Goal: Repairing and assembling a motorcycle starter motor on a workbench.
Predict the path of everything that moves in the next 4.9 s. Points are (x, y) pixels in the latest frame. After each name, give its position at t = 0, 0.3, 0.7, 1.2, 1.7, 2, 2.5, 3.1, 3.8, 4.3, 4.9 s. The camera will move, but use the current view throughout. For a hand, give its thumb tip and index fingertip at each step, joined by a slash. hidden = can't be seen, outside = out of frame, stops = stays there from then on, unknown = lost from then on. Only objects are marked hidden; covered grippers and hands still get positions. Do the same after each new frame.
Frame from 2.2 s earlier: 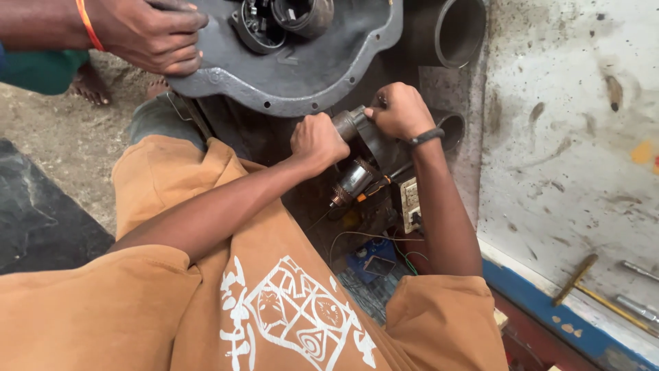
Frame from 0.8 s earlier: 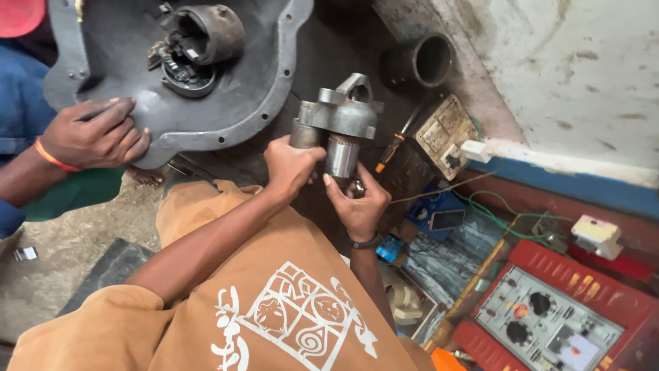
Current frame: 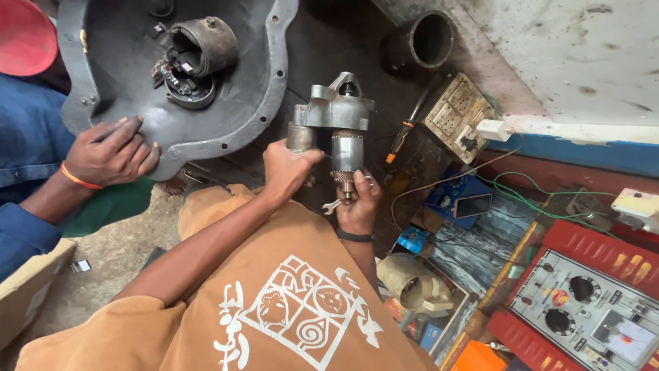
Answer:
starter motor assembly: (338, 124) (341, 129) (341, 134) (336, 134) (333, 133) (332, 141) (346, 156) (320, 129) (306, 129) (283, 111) (274, 111)
small open-ended wrench: (346, 197) (329, 210) (340, 209) (343, 205) (342, 202) (341, 194) (339, 205) (321, 179) (308, 173) (342, 176) hidden
left hand: (320, 151)/(314, 155) (321, 153)/(314, 158) (322, 156)/(310, 158) (319, 157)/(306, 158) (313, 158)/(306, 162) (308, 156)/(293, 152) (322, 170)/(316, 129) (292, 145)/(283, 110) (305, 174)/(283, 133) (276, 162)/(268, 140) (291, 151)/(272, 128)
right hand: (356, 175)/(351, 170) (359, 180)/(347, 177) (347, 182)/(344, 181) (338, 183)/(341, 169) (337, 180)/(353, 165) (318, 189)/(366, 158) (316, 199)/(355, 168) (299, 166)/(353, 145) (296, 160)/(319, 144) (320, 158)/(333, 142) (263, 95)/(274, 73)

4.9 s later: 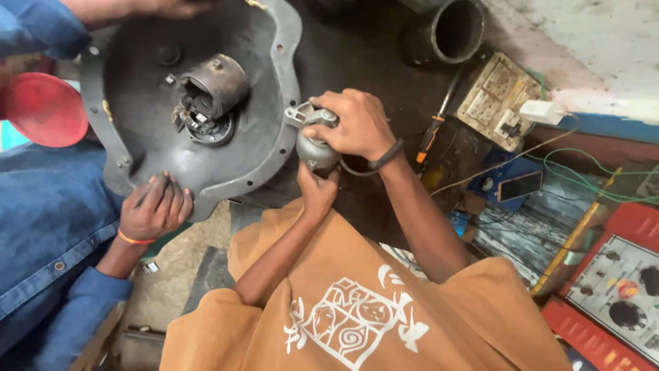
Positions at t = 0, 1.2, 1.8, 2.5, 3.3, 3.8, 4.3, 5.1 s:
starter motor assembly: (317, 139) (368, 163) (372, 156) (386, 126) (384, 99) (383, 100) (391, 124) (382, 127)
left hand: (337, 170)/(317, 150) (350, 202)/(339, 177) (359, 205)/(347, 185) (381, 137)/(380, 133) (386, 134)/(367, 77) (357, 156)/(358, 76) (365, 160)/(360, 130) (351, 149)/(347, 130)
right hand: (306, 134)/(313, 108) (416, 127)/(384, 120) (416, 115)/(383, 115) (431, 81)/(427, 126) (409, 69)/(408, 114) (411, 73)/(410, 113) (422, 110)/(418, 138) (401, 178)/(387, 171)

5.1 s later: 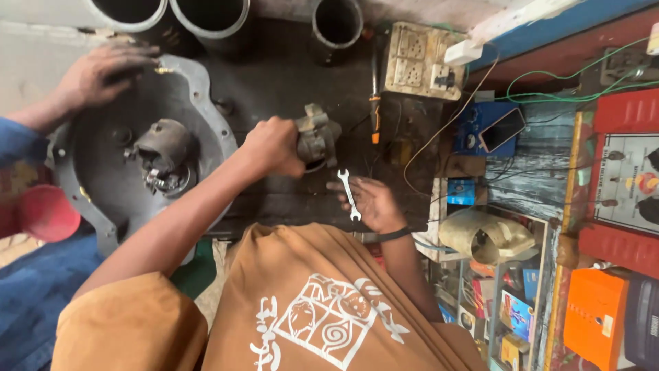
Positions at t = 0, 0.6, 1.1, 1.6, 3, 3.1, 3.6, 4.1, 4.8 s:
small open-ended wrench: (349, 195) (344, 193) (333, 197) (355, 172) (326, 166) (325, 165) (325, 161) (333, 169) (327, 153)
left hand: (291, 167)/(285, 153) (291, 159)/(287, 148) (289, 161)/(284, 148) (296, 156)/(289, 143) (295, 155)/(287, 145) (296, 156)/(287, 145) (299, 153)/(290, 142) (299, 158)/(289, 151) (307, 154)/(295, 143)
right hand: (356, 179)/(344, 177) (340, 198)/(346, 177) (340, 204)/(333, 184) (344, 170)/(351, 166) (327, 173)/(328, 161) (327, 172)/(328, 161) (328, 174)/(329, 167) (336, 183)/(335, 168) (332, 161)/(336, 163)

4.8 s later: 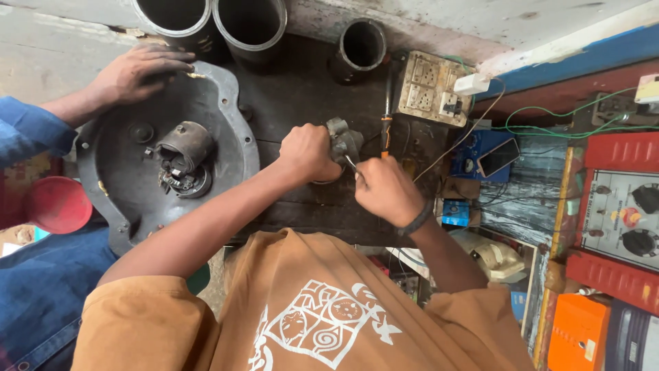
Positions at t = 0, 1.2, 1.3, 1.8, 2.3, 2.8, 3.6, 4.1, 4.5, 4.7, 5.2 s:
small open-ended wrench: (354, 167) (379, 164) (375, 161) (380, 158) (378, 160) (377, 161) (383, 158) (378, 163) (370, 163) (375, 162) (381, 168)
right hand: (360, 176)/(363, 178) (368, 172)/(366, 170) (360, 161)/(357, 163) (355, 163)/(352, 161) (352, 169)/(364, 170) (351, 169)/(366, 172) (353, 169)/(371, 176) (351, 171)/(372, 177) (346, 169)/(349, 174) (353, 164)/(353, 167) (355, 169)/(358, 169)

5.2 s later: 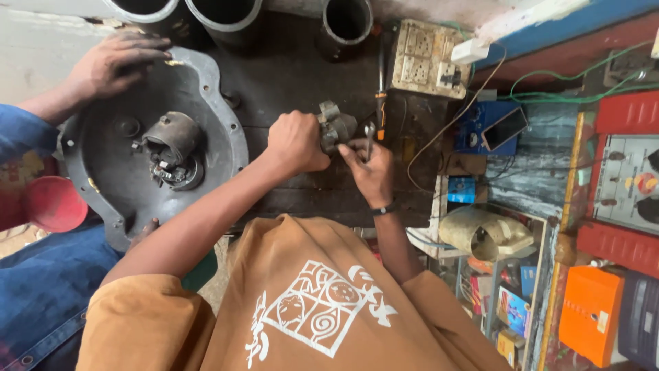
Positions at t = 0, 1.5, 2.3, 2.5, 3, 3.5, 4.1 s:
right hand: (342, 147)/(345, 146) (341, 148)/(344, 146) (336, 145)/(357, 150) (336, 150)/(353, 147) (336, 152)/(359, 147) (340, 154)/(364, 149) (335, 151)/(357, 153)

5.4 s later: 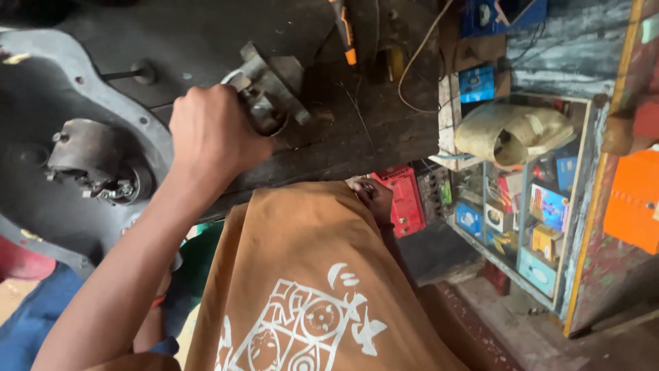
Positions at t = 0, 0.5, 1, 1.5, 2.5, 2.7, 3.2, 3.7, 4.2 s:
starter motor assembly: (263, 93) (266, 90) (273, 87) (273, 82) (254, 111) (254, 112) (252, 102) (241, 136) (245, 131)
small open-ended wrench: (366, 189) (334, 180) (243, 225) hidden hidden hidden hidden hidden hidden
left hand: (252, 140)/(230, 130) (253, 132)/(233, 122) (281, 134)/(257, 111) (285, 133)/(258, 109) (274, 161)/(165, 28) (283, 161)/(165, 28) (279, 140)/(158, 25) (234, 191)/(213, 132) (235, 171)/(198, 128)
right hand: (356, 186)/(357, 184) (328, 183)/(332, 172) (257, 221)/(242, 210) (297, 172)/(300, 154) (261, 144)/(219, 86) (259, 146)/(222, 102) (276, 139)/(245, 116) (276, 145)/(235, 119) (267, 147)/(250, 90)

